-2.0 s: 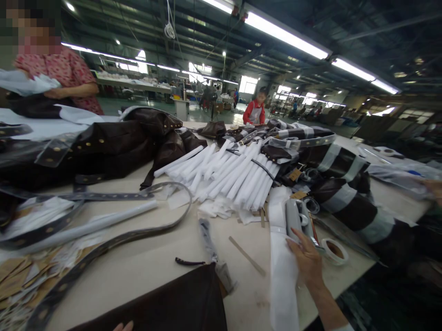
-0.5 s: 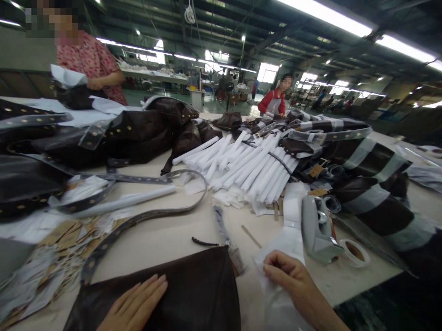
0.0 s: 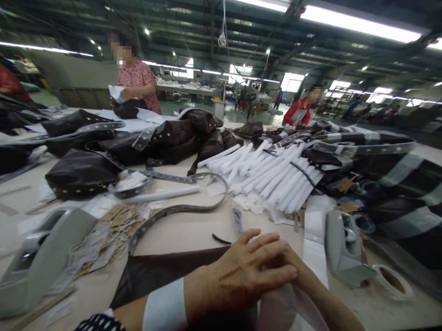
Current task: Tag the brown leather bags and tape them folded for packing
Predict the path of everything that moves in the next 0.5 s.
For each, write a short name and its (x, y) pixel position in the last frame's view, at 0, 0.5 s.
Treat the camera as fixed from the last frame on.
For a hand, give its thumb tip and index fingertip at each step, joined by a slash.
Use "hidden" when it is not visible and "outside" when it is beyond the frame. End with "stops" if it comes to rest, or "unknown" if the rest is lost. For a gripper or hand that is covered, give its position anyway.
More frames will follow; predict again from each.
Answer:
translucent white wrapping strip: (287, 308) (255, 244)
left hand: (271, 283)/(293, 273) (255, 237)/(246, 239)
right hand: (256, 240)/(255, 243) (254, 243)/(247, 258)

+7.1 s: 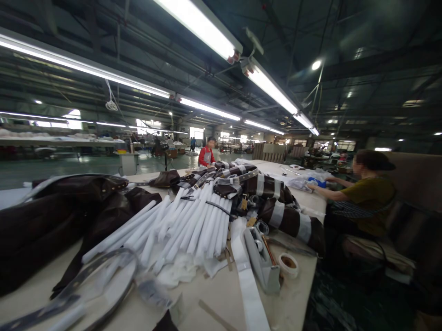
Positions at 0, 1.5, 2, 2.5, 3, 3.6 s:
brown leather bag with studded strap: (166, 324) (166, 324) outside outside outside outside

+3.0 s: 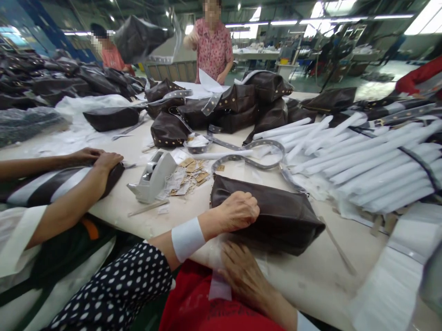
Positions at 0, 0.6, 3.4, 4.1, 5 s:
brown leather bag with studded strap: (266, 216) (258, 223) (248, 216) (254, 218) (255, 215)
left hand: (252, 211)/(248, 214) (242, 227)/(245, 225) (231, 218)/(247, 215) (228, 224)/(244, 219) (257, 237)/(257, 209)
right hand: (222, 270)/(221, 255) (267, 276)/(256, 265) (286, 228)/(273, 223) (275, 235)/(267, 231) (252, 240)/(245, 225)

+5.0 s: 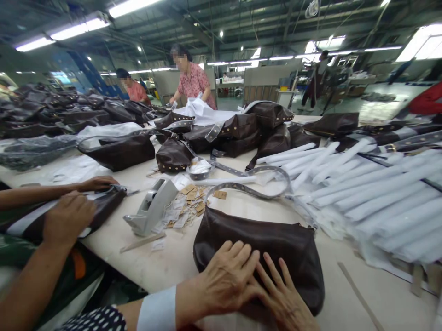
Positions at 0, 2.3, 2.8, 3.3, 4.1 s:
translucent white wrapping strip: hidden hidden hidden (282, 208) (291, 260)

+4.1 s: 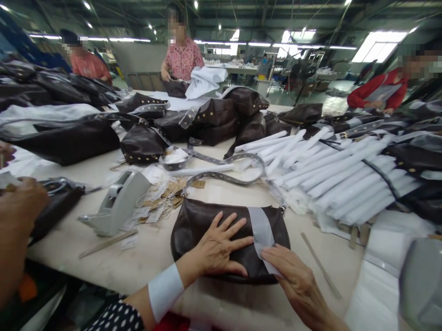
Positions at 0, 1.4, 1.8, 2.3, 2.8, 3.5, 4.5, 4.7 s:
brown leather bag with studded strap: (231, 239) (236, 240) (237, 243) (243, 223) (234, 238) stops
translucent white wrapping strip: (262, 237) (265, 243) (264, 244) (261, 233) (264, 243) (264, 243) (267, 244) (268, 245)
left hand: (245, 280)/(253, 240) (248, 282)/(276, 264) (247, 280)/(275, 263) (251, 264)/(278, 270) (240, 264)/(277, 264) (246, 275)/(275, 264) (259, 281)/(277, 265) (256, 283)/(276, 269)
right hand: (278, 265)/(260, 256) (264, 314)/(250, 294) (249, 308)/(234, 292) unknown

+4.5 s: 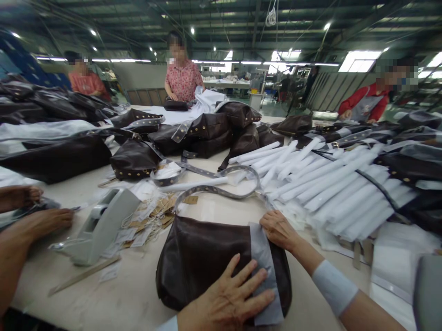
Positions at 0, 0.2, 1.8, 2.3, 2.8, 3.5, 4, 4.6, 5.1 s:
translucent white wrapping strip: (263, 268) (264, 270) (266, 278) (267, 278) (267, 277) (264, 272) (264, 278) stops
white foam tube: hidden hidden hidden (379, 217) (361, 281) (235, 299) (170, 308) (151, 299) (151, 299)
left hand: (255, 318)/(274, 296) (251, 319)/(273, 301) (249, 324)/(276, 321) unknown
right hand: (265, 223)/(262, 230) (271, 225)/(265, 228) (353, 233)/(348, 234) (345, 204)/(340, 208) (352, 245)/(344, 250) unknown

